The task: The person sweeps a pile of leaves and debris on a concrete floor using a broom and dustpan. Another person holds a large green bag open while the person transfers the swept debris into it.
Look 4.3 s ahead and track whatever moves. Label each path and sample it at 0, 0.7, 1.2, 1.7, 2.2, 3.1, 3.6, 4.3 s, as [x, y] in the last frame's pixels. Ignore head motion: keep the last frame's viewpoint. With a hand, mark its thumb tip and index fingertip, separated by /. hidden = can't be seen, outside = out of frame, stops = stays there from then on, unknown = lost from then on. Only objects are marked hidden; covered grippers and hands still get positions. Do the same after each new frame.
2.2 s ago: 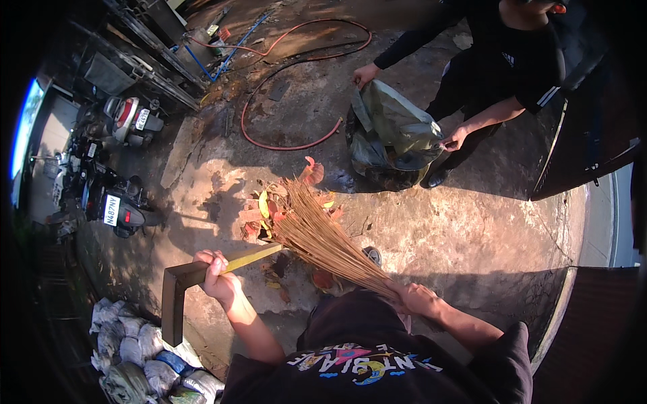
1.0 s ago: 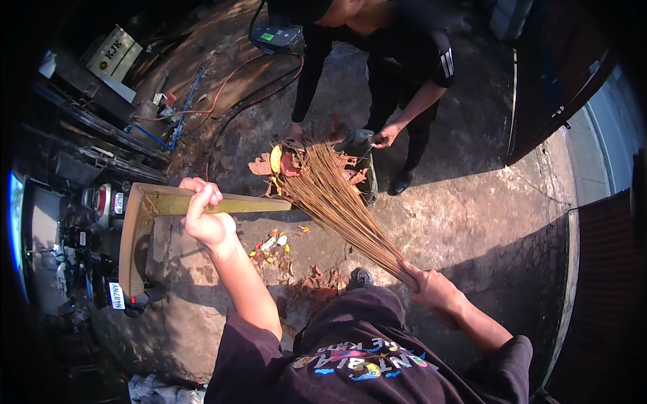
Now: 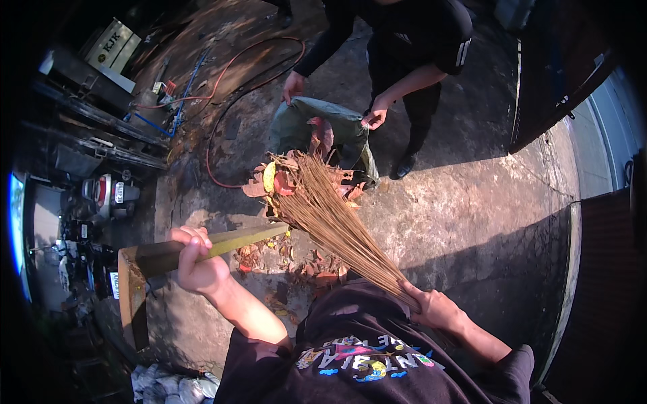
brown stick broom: [337, 227] [347, 201] [346, 177] [357, 172] [392, 207] [454, 247] [364, 211] [370, 232]
long-handled metal dustpan: [248, 236] [263, 153] [295, 124] [364, 76] [438, 132] [391, 233] [319, 303] [332, 339]
pile of dry leaves and debris: [286, 182] [288, 145] [289, 223] stops
left hand: [190, 242]/[190, 248] [229, 93]/[222, 98] [300, 58]/[296, 63] [373, 85]/[367, 78] [427, 139]/[431, 135] [393, 173]/[377, 177] [324, 339]/[322, 344] [335, 375]/[333, 375]
right hand: [414, 316]/[406, 281] [395, 268]/[388, 232] [366, 225]/[369, 197] [364, 214]/[378, 191] [403, 265]/[405, 239] [465, 272]/[459, 264] [381, 237]/[378, 219] [384, 255]/[387, 240]

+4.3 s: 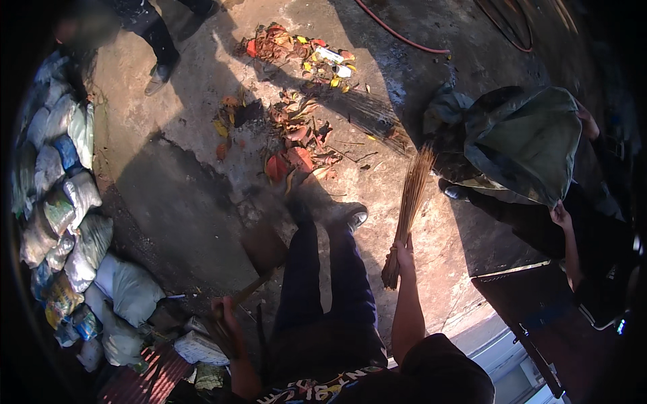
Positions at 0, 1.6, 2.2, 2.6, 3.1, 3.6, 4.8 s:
brown stick broom: [409, 207] [309, 208] [317, 138] [330, 199] [343, 121] [284, 168] [244, 122]
long-handled metal dustpan: [263, 258] [234, 242] [268, 286] [296, 262] [305, 259] [290, 253] [236, 233]
pile of dry leaves and debris: [293, 106] [272, 93] [285, 83] [291, 77] [292, 79] [285, 78] [282, 66]
left hand: [228, 306]/[225, 304] [227, 287]/[228, 289] [272, 329]/[272, 331] [293, 313]/[293, 315] [300, 315]/[300, 317] [288, 307]/[287, 309] [242, 286]/[239, 286]
right hand: [394, 239]/[406, 230] [336, 253]/[335, 234] [348, 158]/[344, 148] [367, 211]/[355, 202] [376, 140]/[369, 127] [318, 182]/[308, 165] [268, 139]/[271, 139]

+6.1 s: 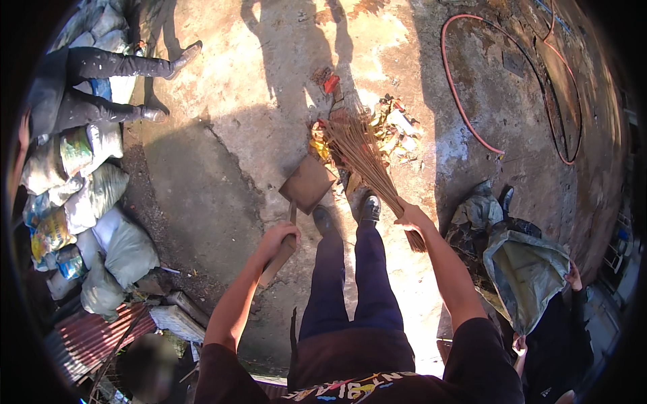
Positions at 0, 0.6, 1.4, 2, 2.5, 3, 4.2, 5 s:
brown stick broom: [370, 172] [411, 160] [353, 211] [378, 110] [346, 171] [338, 207] [449, 342] [479, 349]
long-handled metal dustpan: [303, 192] [306, 187] [300, 204] [293, 215] [295, 211] [295, 213] outside [532, 390]
pile of dry leaves and debris: [364, 131] [353, 138] [316, 167] [318, 162] [316, 166] [305, 166] [425, 178] [416, 245]
left hand: [295, 238]/[297, 239] [299, 223]/[301, 226] [305, 221]/[307, 225] [297, 239]/[302, 240] [303, 242]/[308, 237] [320, 236]/[315, 236] outside [543, 387]/[544, 386]
right hand: [396, 224]/[399, 195] [405, 198]/[416, 178] [376, 260]/[377, 231] [392, 160]/[398, 130] [369, 214]/[370, 189] [369, 258]/[366, 231] outside/[424, 386] [419, 384]/[444, 372]

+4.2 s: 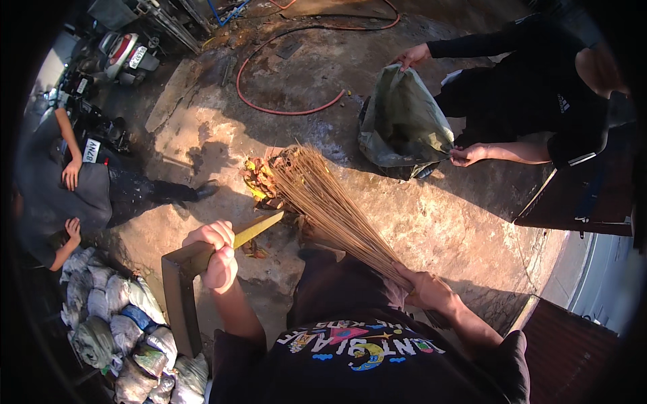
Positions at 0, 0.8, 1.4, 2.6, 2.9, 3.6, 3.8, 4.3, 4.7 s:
brown stick broom: [339, 220] [424, 189] [440, 214] [446, 231] [425, 238] [377, 197] [389, 203] [370, 238] [373, 208]
long-handled metal dustpan: [258, 226] [451, 127] [455, 143] [505, 176] [421, 203] [263, 224] [265, 227] [302, 207] [291, 217]
pile of dry leaves and debris: [271, 180] [322, 205] [322, 205] [322, 205] [322, 205] [322, 205] [322, 205] [325, 195] [312, 199]
left hand: [229, 252]/[219, 249] [468, 105]/[462, 104] [495, 145]/[488, 143] [526, 180]/[523, 170] [412, 189]/[399, 179] [324, 173]/[318, 177] [322, 166]/[315, 168] [327, 147]/[322, 152] [291, 171]/[288, 174]
right hand: [408, 299]/[399, 264] [428, 268]/[440, 237] [431, 281]/[446, 249] [439, 313]/[443, 281] [437, 320]/[441, 285] [418, 273]/[416, 238] [445, 285]/[439, 254] [433, 261]/[414, 249] [421, 237]/[407, 218]

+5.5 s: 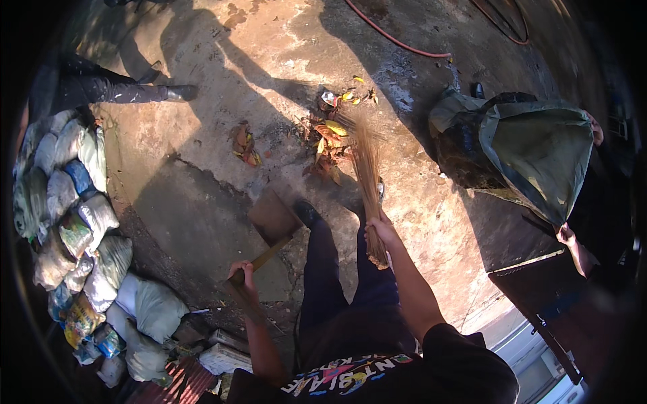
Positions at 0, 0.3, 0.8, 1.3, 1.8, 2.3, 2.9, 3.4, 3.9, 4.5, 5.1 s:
brown stick broom: [369, 187] [397, 218] [312, 171] [394, 123] [358, 136] [317, 139] [223, 182] [289, 167] [294, 138] [376, 219] [321, 206]
long-handled metal dustpan: [273, 224] [253, 236] [244, 210] [254, 197] [263, 193] [256, 195] [244, 233] [244, 261] [239, 239] [249, 220] [261, 237]
pile of dry leaves and debris: [332, 139] [323, 143] [293, 138] [293, 116] [293, 108] [283, 137] [255, 153] [266, 148] [273, 151] [288, 143] [290, 147]
left hand: [247, 266]/[249, 270] [242, 274]/[242, 275] [248, 259]/[246, 262] [269, 244]/[264, 245] [281, 255]/[278, 254] [263, 277]/[285, 266] [256, 319]/[276, 317] [260, 325]/[279, 325] [251, 312]/[267, 318] [240, 298]/[257, 306] [252, 301]/[266, 315]
right hand: [370, 224]/[373, 206] [389, 237]/[388, 232] [317, 190]/[315, 195] [387, 153]/[401, 138] [375, 182]/[380, 158] [345, 170]/[343, 145] [267, 191]/[252, 177] [336, 196]/[325, 176] [319, 170]/[317, 148] [375, 249]/[380, 242] [328, 214]/[319, 223]

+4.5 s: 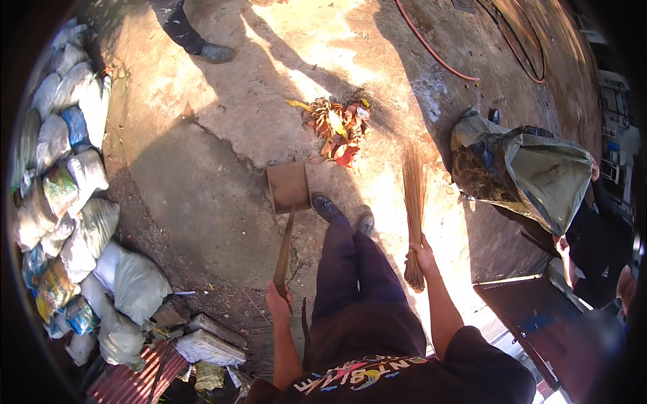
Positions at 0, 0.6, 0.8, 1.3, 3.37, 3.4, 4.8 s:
brown stick broom: [414, 212] [369, 192] [377, 195] [431, 150] [331, 166] [332, 173] [371, 196]
long-handled metal dustpan: [289, 195] [297, 215] [297, 208] [315, 197] [321, 232] [320, 232] [305, 249]
pile of dry leaves and debris: [340, 125] [346, 129] [345, 128] [356, 127] [313, 208] [312, 209] [303, 226]
left hand: [268, 281]/[285, 291] [279, 286]/[292, 301] [279, 275]/[289, 293] [306, 235]/[307, 261] [309, 283]/[330, 291] [315, 281]/[336, 289] [317, 276]/[327, 284]
right hand: [411, 240]/[413, 235] [376, 201]/[365, 208] [389, 209]/[377, 217] [433, 186]/[436, 167] [360, 194]/[350, 171] [366, 203]/[356, 183] [398, 228]/[391, 199]

